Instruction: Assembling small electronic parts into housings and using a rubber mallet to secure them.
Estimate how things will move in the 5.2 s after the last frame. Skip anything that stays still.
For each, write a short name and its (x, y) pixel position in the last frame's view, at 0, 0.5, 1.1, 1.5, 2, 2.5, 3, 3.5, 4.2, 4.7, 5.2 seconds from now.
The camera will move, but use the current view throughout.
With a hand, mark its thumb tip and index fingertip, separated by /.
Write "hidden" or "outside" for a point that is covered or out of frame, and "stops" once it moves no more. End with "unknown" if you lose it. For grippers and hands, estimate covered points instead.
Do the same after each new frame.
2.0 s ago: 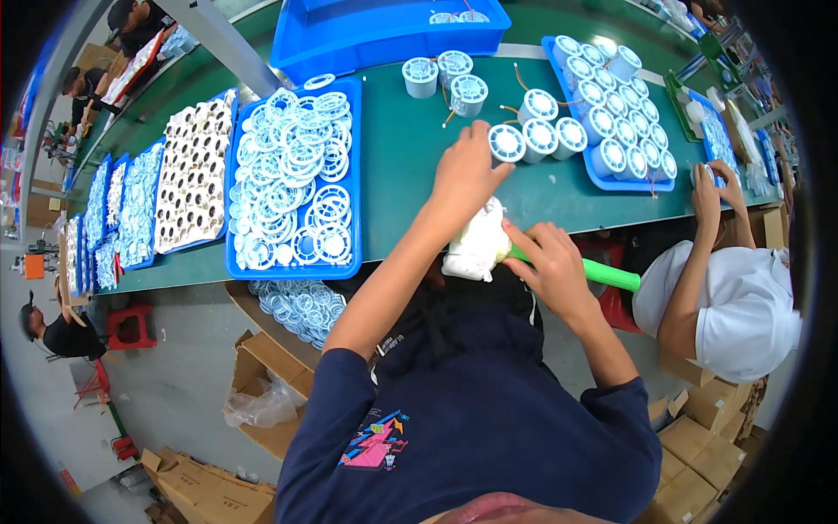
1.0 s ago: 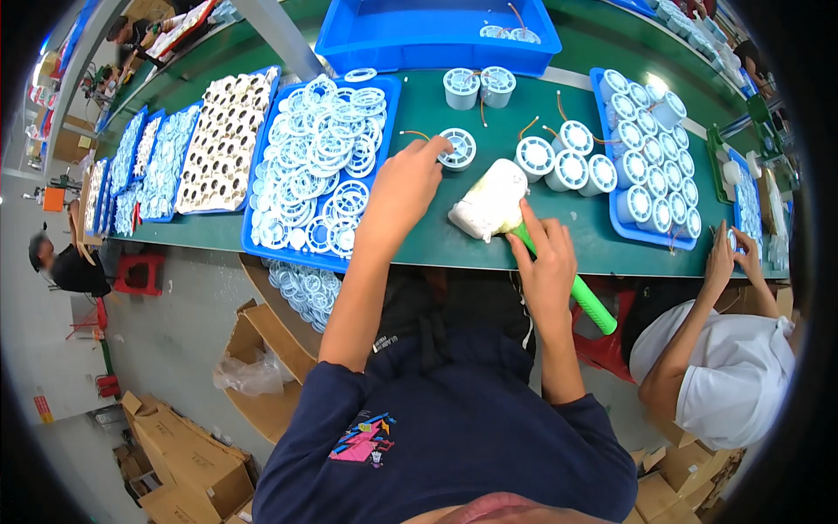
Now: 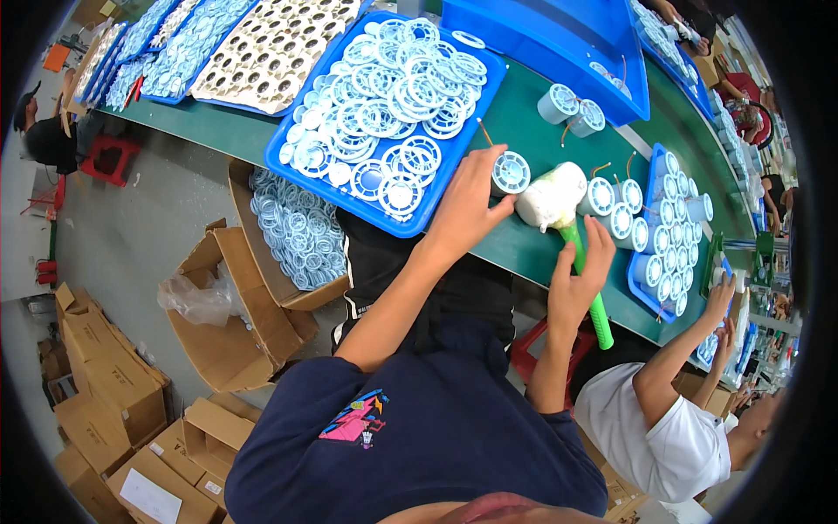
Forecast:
mallet with wrapped white head and green handle: (567, 225) (567, 225) (567, 225) (567, 225) (567, 225) (567, 225) (567, 225) (567, 225) (567, 225) (567, 227) (566, 256)
light blue cylindrical housing with wire: (509, 174) (516, 176) (510, 178) (500, 177) (499, 175) (500, 178) (503, 177) (507, 178) (506, 177) (500, 194) (502, 194)
pale blue plastic ring: hidden hidden hidden hidden hidden (418, 93) (515, 156) (509, 176) (509, 175) (502, 192) (503, 192)
small white disc cap: hidden hidden hidden (508, 170) (507, 174) (505, 176) (507, 176) (509, 176) (508, 175) (502, 192) (503, 192)
left hand: (509, 196)/(503, 148) (516, 197)/(506, 150) (512, 203)/(504, 155) (504, 201)/(497, 154) (503, 199)/(494, 153) (506, 200)/(495, 153) (504, 203)/(494, 160) (501, 202)/(496, 158) (512, 200)/(498, 153) (509, 217)/(493, 168) (510, 223)/(494, 165)
right hand: (569, 243)/(585, 215) (367, 194)/(345, 179) (345, 179)/(339, 165) (514, 168)/(508, 161) (513, 174)/(511, 159) (431, 107)/(407, 72) (504, 176)/(523, 135) (493, 192)/(518, 160) (495, 189)/(521, 161) (560, 235)/(577, 224) (557, 272)/(561, 276)

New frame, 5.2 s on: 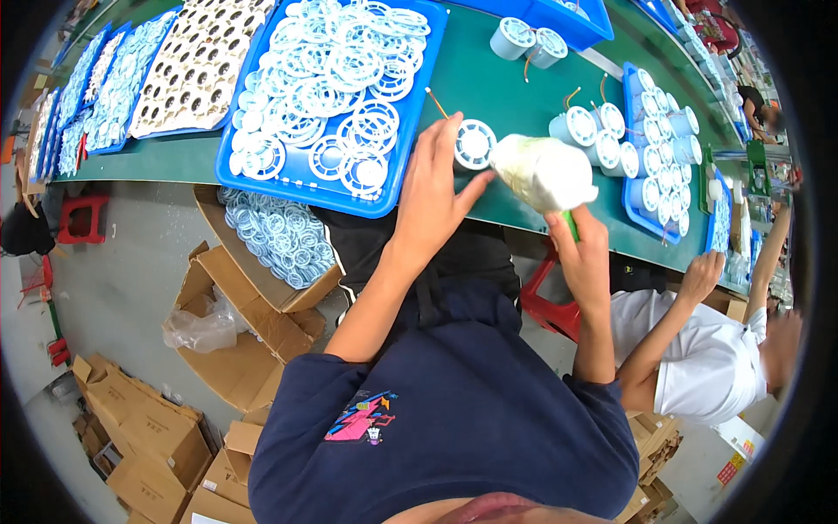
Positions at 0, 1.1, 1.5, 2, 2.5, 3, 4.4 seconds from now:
mallet with wrapped white head and green handle: (557, 196) (538, 93) (578, 162) (540, 205) (530, 178) (543, 176) (531, 172)
light blue cylindrical housing with wire: (473, 145) (479, 157) (480, 157) (519, 90) (563, 92) stops
light blue cylindrical housing with wire: (512, 38) (512, 38) (512, 38) (512, 38) (512, 38) (485, 102) (485, 131)
pale blue plastic ring: (473, 143) (482, 155) (480, 154) (525, 87) (568, 89) stops
small white disc cap: (473, 143) (482, 154) (480, 154) (523, 87) (567, 89) stops
left hand: (489, 174)/(457, 116) (492, 182)/(445, 120) (485, 183)/(460, 138) (511, 115)/(493, 78) (496, 65)/(486, 21) (490, 124)/(462, 67) (494, 152)/(477, 102)
right hand: (551, 215)/(555, 218) (532, 125)/(543, 111) (575, 183)/(574, 178) (542, 223)/(550, 185) (532, 195)/(547, 158) (548, 196)/(562, 162) (281, 151)/(290, 136)

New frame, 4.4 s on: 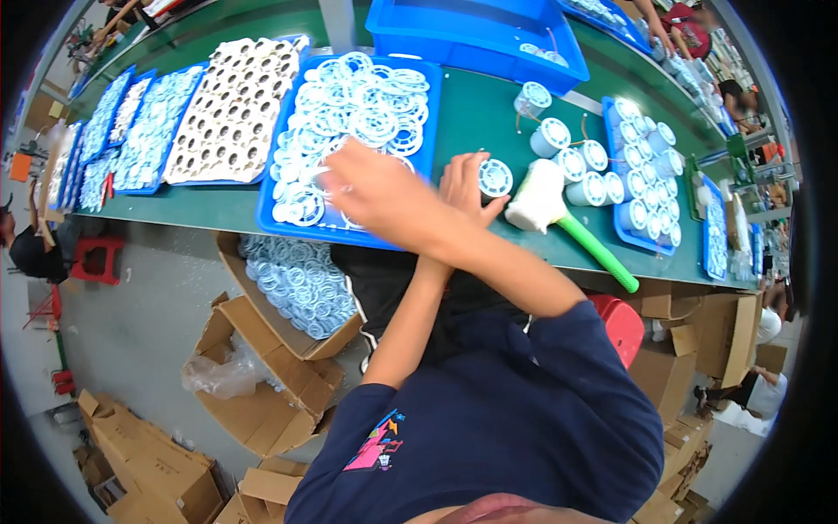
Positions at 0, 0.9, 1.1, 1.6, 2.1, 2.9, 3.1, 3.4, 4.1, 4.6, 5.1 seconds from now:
pale blue plastic ring: hidden (382, 118) (383, 116) (534, 157) (561, 192) (548, 185) (550, 186) (544, 190) (500, 189) stops
left hand: (501, 198)/(484, 154) (509, 200)/(489, 154) (509, 204)/(488, 159) (509, 200)/(489, 158) (503, 200)/(484, 161) (502, 197)/(482, 158) (500, 203)/(482, 162) (497, 210)/(478, 172) stops
right hand: (327, 198)/(334, 185) (395, 133)/(369, 105) (388, 140)/(364, 113) (519, 163)/(534, 138) (550, 192)/(555, 175) (545, 210)/(554, 190) (548, 212)/(556, 193) (530, 205)/(552, 162) (491, 195)/(513, 166) (491, 208)/(510, 173) (484, 204)/(509, 173)

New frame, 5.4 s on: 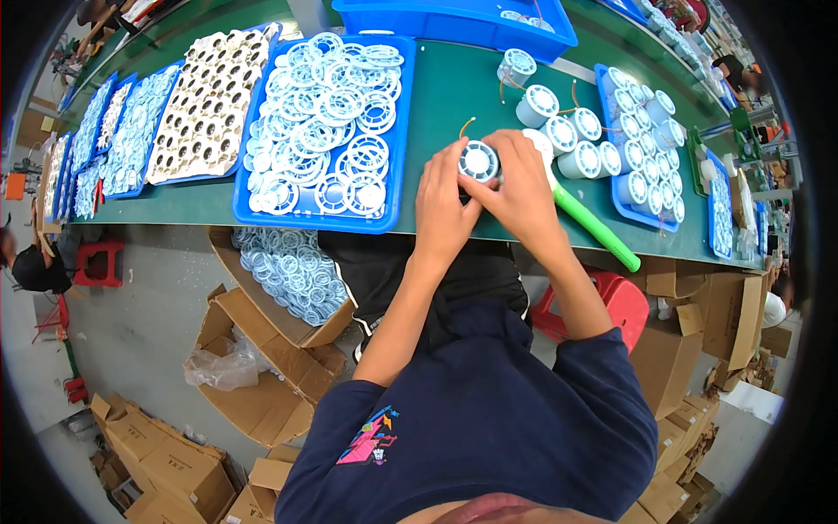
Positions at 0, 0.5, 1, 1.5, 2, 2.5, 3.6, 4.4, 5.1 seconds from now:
mallet with wrapped white head and green handle: (558, 194) (561, 182) (565, 164) (505, 171) (528, 128) (575, 225) (585, 202) (533, 181) (527, 171)
light blue cylindrical housing with wire: (478, 162) (475, 166) (475, 166) (474, 166) (474, 166) (467, 158) (520, 92) stops
light blue cylindrical housing with wire: (540, 24) (540, 24) (540, 24) (540, 24) (540, 24) (540, 24) (540, 24) (540, 24) (501, 55)
pale blue plastic ring: (478, 160) (475, 163) (476, 163) (475, 163) (475, 163) (470, 155) (522, 89) stops
small white disc cap: (478, 160) (475, 163) (476, 163) (475, 163) (475, 163) (470, 155) (522, 89) stops
left hand: (489, 186)/(465, 142) (488, 186)/(464, 141) (487, 193)/(453, 137) (486, 189)/(429, 131) (483, 190)/(419, 133) (469, 182)/(447, 142) (535, 95)/(505, 67) (479, 135)/(457, 118) (473, 177)/(457, 153)
right hand: (466, 182)/(487, 146) (557, 200)/(567, 176) (570, 185)/(565, 179) (509, 196)/(508, 141) (523, 149)/(528, 135) (565, 240)/(575, 202) (575, 222)/(596, 200) (529, 201)/(536, 167) (513, 22)/(518, 17)

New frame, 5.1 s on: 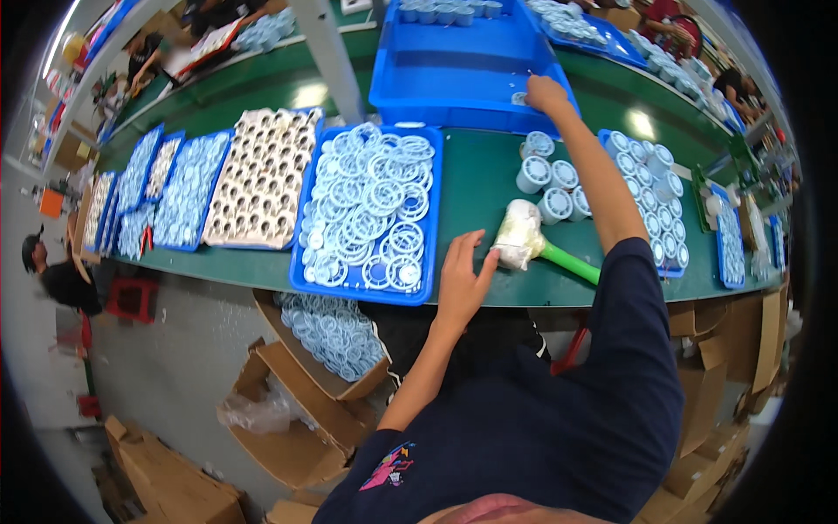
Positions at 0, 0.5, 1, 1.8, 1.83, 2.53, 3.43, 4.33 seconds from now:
light blue cylindrical housing with wire: (521, 98) (475, 214) (486, 232) (481, 237) (483, 236) (480, 234) hidden (478, 241)
light blue cylindrical housing with wire: (516, 145) (482, 180) (479, 205) stops
pale blue plastic ring: hidden hidden hidden hidden hidden hidden (399, 228) (480, 238)
small white disc cap: (409, 274) (409, 274) hidden hidden hidden hidden hidden (481, 237)
left hand: (494, 253)/(481, 233) (496, 255)/(459, 224) (501, 250)/(474, 215) (501, 252)/(477, 218) (502, 251)/(478, 217) (494, 262)/(474, 226) (495, 253)/(469, 222) (489, 260)/(465, 226)
right hand: (527, 98)/(531, 91) (499, 199)/(491, 184) (428, 272)/(418, 260) (415, 272)/(406, 260) (418, 279)/(411, 267) (442, 255)/(427, 238) (402, 243)/(397, 221) (478, 258)/(485, 222)

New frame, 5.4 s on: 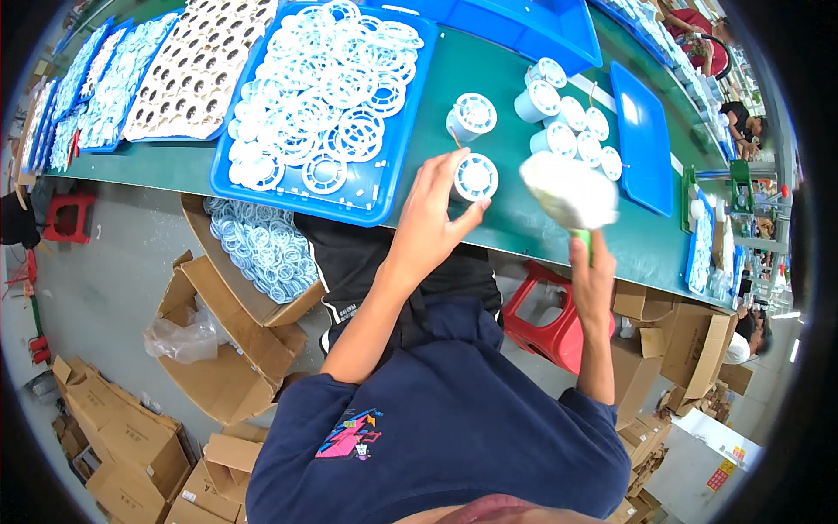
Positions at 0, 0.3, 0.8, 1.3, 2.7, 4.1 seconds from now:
mallet with wrapped white head and green handle: (576, 216) (587, 191) (525, 222) (565, 191) (551, 217) (551, 217)
light blue cylindrical housing with wire: (557, 140) (557, 140) (557, 140) hidden (543, 122) (615, 103)
light blue cylindrical housing with wire: (474, 178) (477, 183) (484, 167) (477, 190) (640, 140) (607, 185)
pale blue plastic ring: (475, 177) (479, 182) (485, 165) (481, 189) (643, 138) (607, 184)
small white disc cap: (475, 177) (479, 182) (480, 185) (481, 189) (643, 138) (607, 184)
shallow blue plastic tray: (642, 138) (642, 138) (642, 138) (642, 138) (642, 138) (613, 168)
left hand: (482, 202)/(463, 149) (485, 209)/(470, 154) (476, 208)/(438, 137) (482, 214)/(443, 142) (564, 162)/(564, 117) (609, 116)/(605, 86)
right hand: (572, 237)/(575, 224) (585, 215)/(574, 219) (529, 252)/(542, 212) (571, 217)/(574, 208) (627, 143)/(642, 123) (587, 191)/(610, 173)

